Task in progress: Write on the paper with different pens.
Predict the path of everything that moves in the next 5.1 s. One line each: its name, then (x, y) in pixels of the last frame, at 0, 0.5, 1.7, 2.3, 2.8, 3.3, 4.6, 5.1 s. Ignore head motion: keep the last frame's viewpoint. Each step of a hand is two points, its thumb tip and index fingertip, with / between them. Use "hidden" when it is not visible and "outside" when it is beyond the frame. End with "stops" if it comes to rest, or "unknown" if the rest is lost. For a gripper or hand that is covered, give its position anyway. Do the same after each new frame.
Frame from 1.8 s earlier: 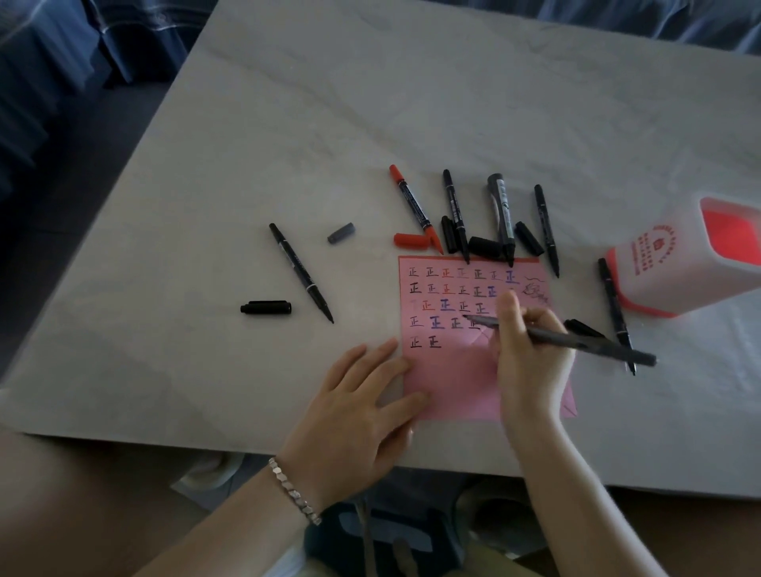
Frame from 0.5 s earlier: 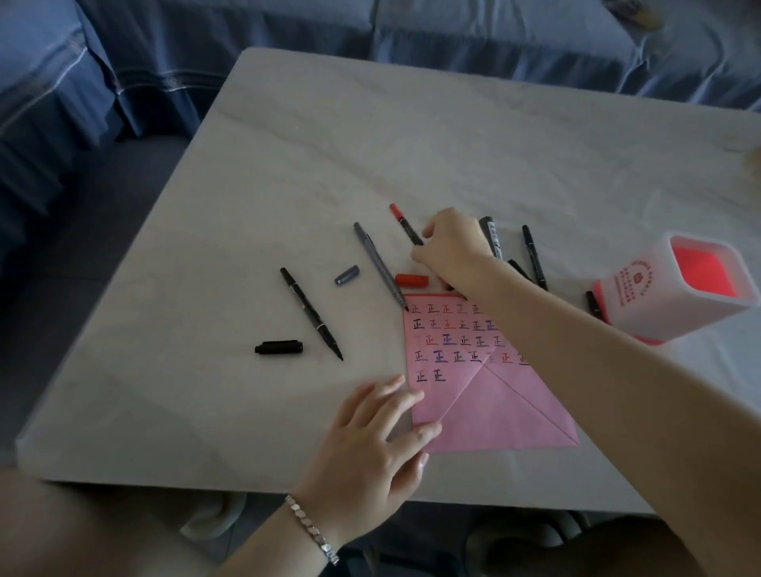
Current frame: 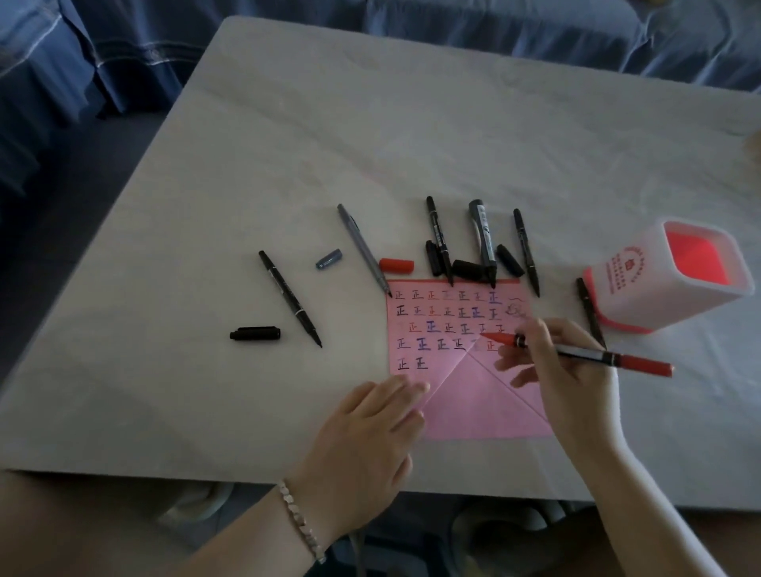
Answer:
red twin-tip pen: (579, 353) (525, 369) (517, 368) (515, 369) (524, 370) (545, 302) (412, 250) (412, 250)
left hand: (413, 446)/(421, 427) (412, 452)/(435, 421) (412, 445)/(435, 416) stops
right hand: (523, 321)/(512, 331) (467, 339)/(477, 366) (463, 344)/(474, 370) (459, 344)/(472, 369) (473, 350)/(480, 374) (484, 292)/(481, 292) (430, 243)/(453, 232) (440, 249)/(446, 246)

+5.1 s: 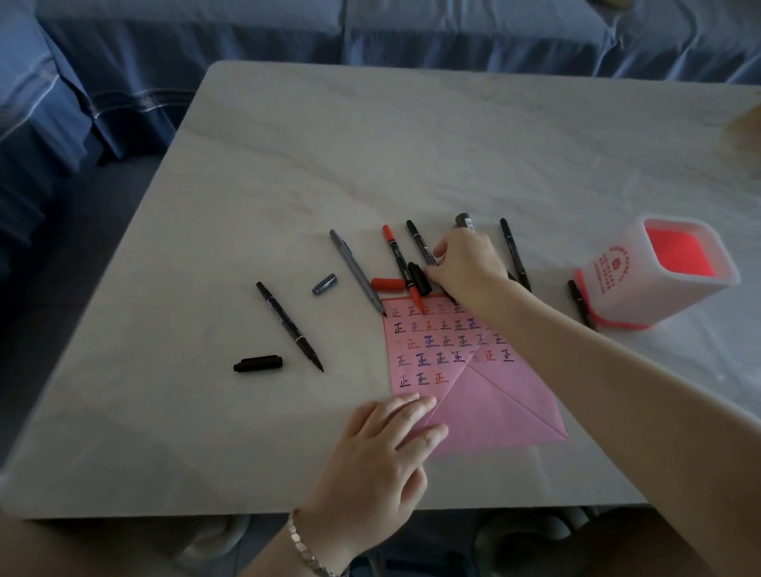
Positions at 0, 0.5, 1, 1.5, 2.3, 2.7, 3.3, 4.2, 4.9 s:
thin black pen: (430, 261) (560, 348) (536, 379) (531, 377) (539, 377) (534, 376) (544, 379) (476, 243) (434, 267)
thick whiteboard marker: (465, 224) (465, 224) (465, 224) (465, 224) (465, 224) (465, 224) (465, 224) (465, 224) (472, 247)
left hand: (421, 462)/(442, 429) (423, 464)/(443, 430) (422, 465)/(440, 431) (420, 462)/(439, 430) (420, 462)/(438, 430) (419, 461)/(438, 431) (420, 461)/(439, 431) (434, 457)/(454, 433) (437, 461)/(461, 435)
right hand: (431, 265)/(438, 261) (502, 321)/(505, 328) (482, 346)/(491, 382) (477, 348)/(486, 380) (484, 352)/(488, 382) (479, 350)/(485, 381) (491, 358)/(499, 387) (450, 255)/(475, 270) (466, 253)/(481, 248)

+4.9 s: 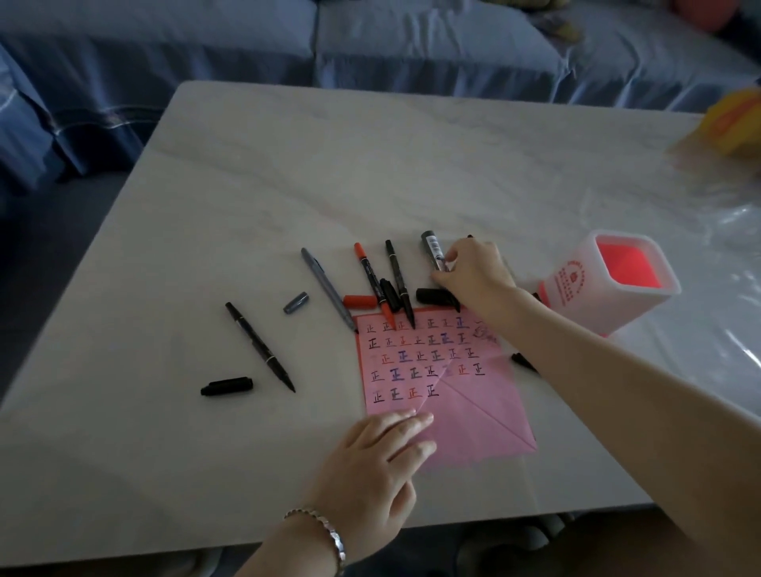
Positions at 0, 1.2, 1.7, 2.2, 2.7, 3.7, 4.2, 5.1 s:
thick whiteboard marker: (440, 263) (522, 387) (513, 389) (515, 388) (520, 387) (532, 386) (542, 260) (444, 287)
thin black pen: (471, 238) (471, 238) (471, 238) (471, 238) (471, 238) (471, 238) (471, 238) (482, 273)
right hand: (434, 269)/(449, 264) (471, 360)/(483, 387) (462, 364)/(473, 387) (469, 363)/(478, 386) (476, 364)/(483, 387) (486, 365)/(491, 384) (505, 273)/(506, 290) (484, 277)/(490, 266)

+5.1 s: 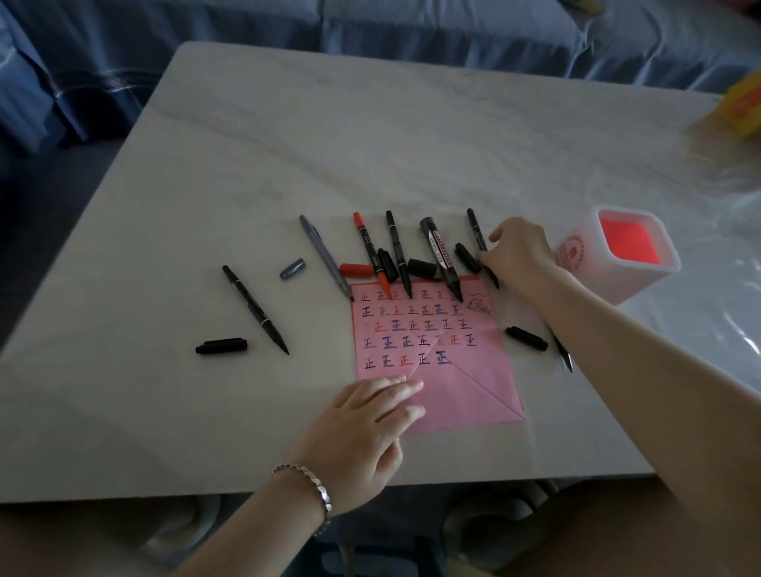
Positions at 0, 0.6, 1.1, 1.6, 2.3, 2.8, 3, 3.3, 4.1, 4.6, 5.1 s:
thin black pen: (483, 247) (533, 344) (533, 361) (530, 360) (532, 361) (530, 362) (530, 362) (538, 363) (522, 257) (499, 268) (499, 268)
thin black pen: (562, 351) (562, 351) (562, 351) (562, 351) (562, 351) (562, 351) (562, 351) (562, 351) (562, 351) (551, 321) (569, 309)
left hand: (399, 437)/(420, 414) (402, 444)/(417, 424) (401, 441)/(417, 420) (399, 440)/(415, 419) (401, 439)/(417, 418) (400, 438)/(416, 417) (401, 437)/(416, 417) (402, 438)/(417, 418) (433, 427)/(441, 415) (439, 433)/(457, 411) (441, 444)/(459, 414)
right hand: (484, 251)/(491, 241) (483, 329)/(484, 328) (493, 328)/(499, 366) (494, 330)/(497, 365) (495, 335)/(499, 367) (490, 337)/(495, 367) (490, 338)/(495, 368) (500, 340)/(504, 369) (506, 259)/(511, 287) (554, 285)/(553, 281) (565, 319)/(568, 319)

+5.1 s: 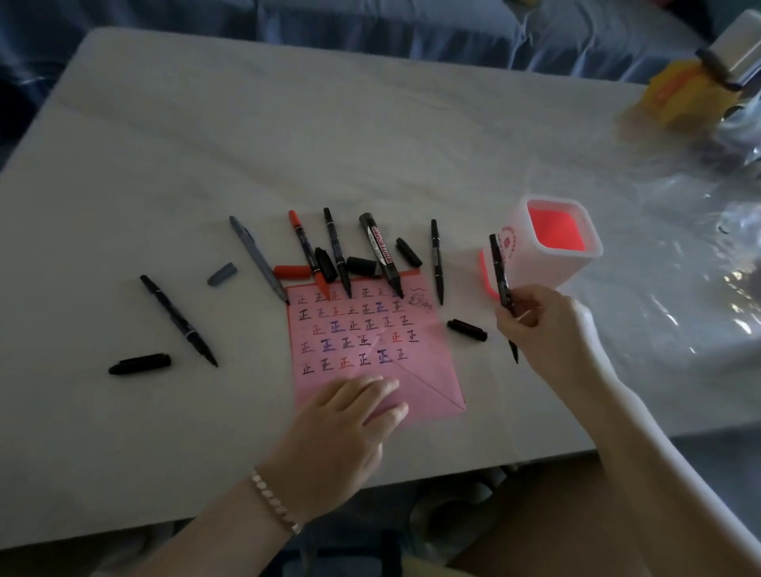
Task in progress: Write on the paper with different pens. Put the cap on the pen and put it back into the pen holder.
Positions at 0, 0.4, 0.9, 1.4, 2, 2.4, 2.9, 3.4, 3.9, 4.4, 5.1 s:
thin black pen: (504, 297) (472, 349) (471, 350) (472, 348) (465, 351) (470, 348) (470, 350) (475, 349) (486, 355) (513, 336) (564, 331)
left hand: (382, 443)/(400, 411) (378, 439)/(399, 409) (378, 440)/(399, 412) (379, 439)/(398, 415) (380, 436)/(398, 412) (377, 435)/(397, 413) (378, 436)/(397, 411) (379, 438)/(397, 413) (381, 438)/(397, 412) (377, 436)/(398, 412) (394, 403)/(426, 374)
right hand: (498, 308)/(501, 308) (437, 323)/(438, 330) (446, 325)/(451, 356) (447, 326)/(451, 354) (439, 328)/(445, 356) (446, 326)/(450, 354) (444, 333)/(450, 358) (447, 333)/(452, 358) (460, 338)/(466, 363) (520, 331)/(499, 308) (529, 328)/(520, 317)

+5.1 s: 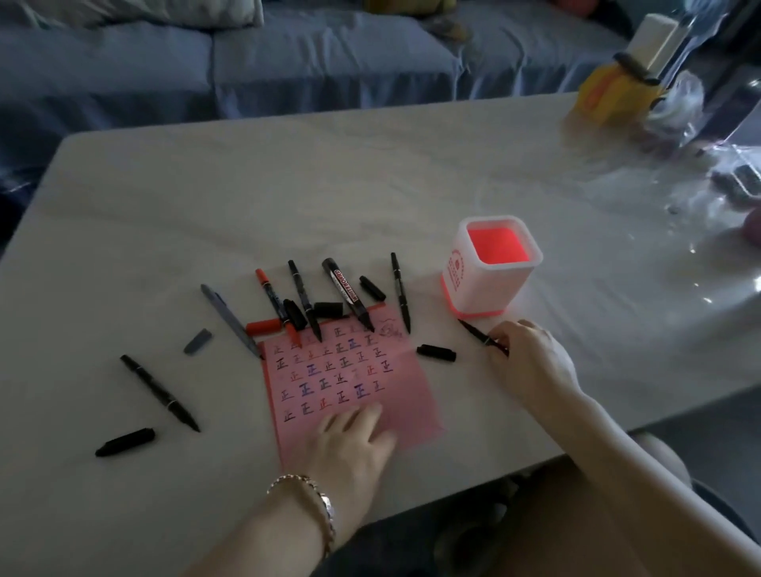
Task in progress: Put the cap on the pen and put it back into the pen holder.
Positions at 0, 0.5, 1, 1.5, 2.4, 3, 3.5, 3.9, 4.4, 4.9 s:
thin black pen: (401, 292) (401, 292) (401, 292) (401, 292) (401, 292) (401, 292) (401, 292) (401, 292) (400, 287) (417, 284)
thin black pen: (499, 346) (533, 367) (469, 366) (432, 375) (424, 357) outside hidden hidden hidden hidden
black pen cap: (436, 352) (447, 353) (364, 351) (372, 370) (379, 355) outside hidden hidden hidden hidden
left hand: (374, 439)/(402, 405) (448, 376)/(436, 358) (379, 353)/(387, 340) (397, 375)/(398, 368) (419, 346)/(407, 361) (670, 376)/(659, 380) (621, 388)/(627, 398) (493, 334)/(490, 340) (302, 323)/(306, 330) (366, 272)/(380, 258)
right hand: (496, 341)/(488, 331) (515, 361)/(507, 350) (450, 372)/(439, 354) (420, 384)/(403, 366) (413, 361)/(393, 340) outside (740, 518)/(733, 505) (614, 332)/(604, 331) (404, 289)/(404, 280) (428, 305)/(430, 310)

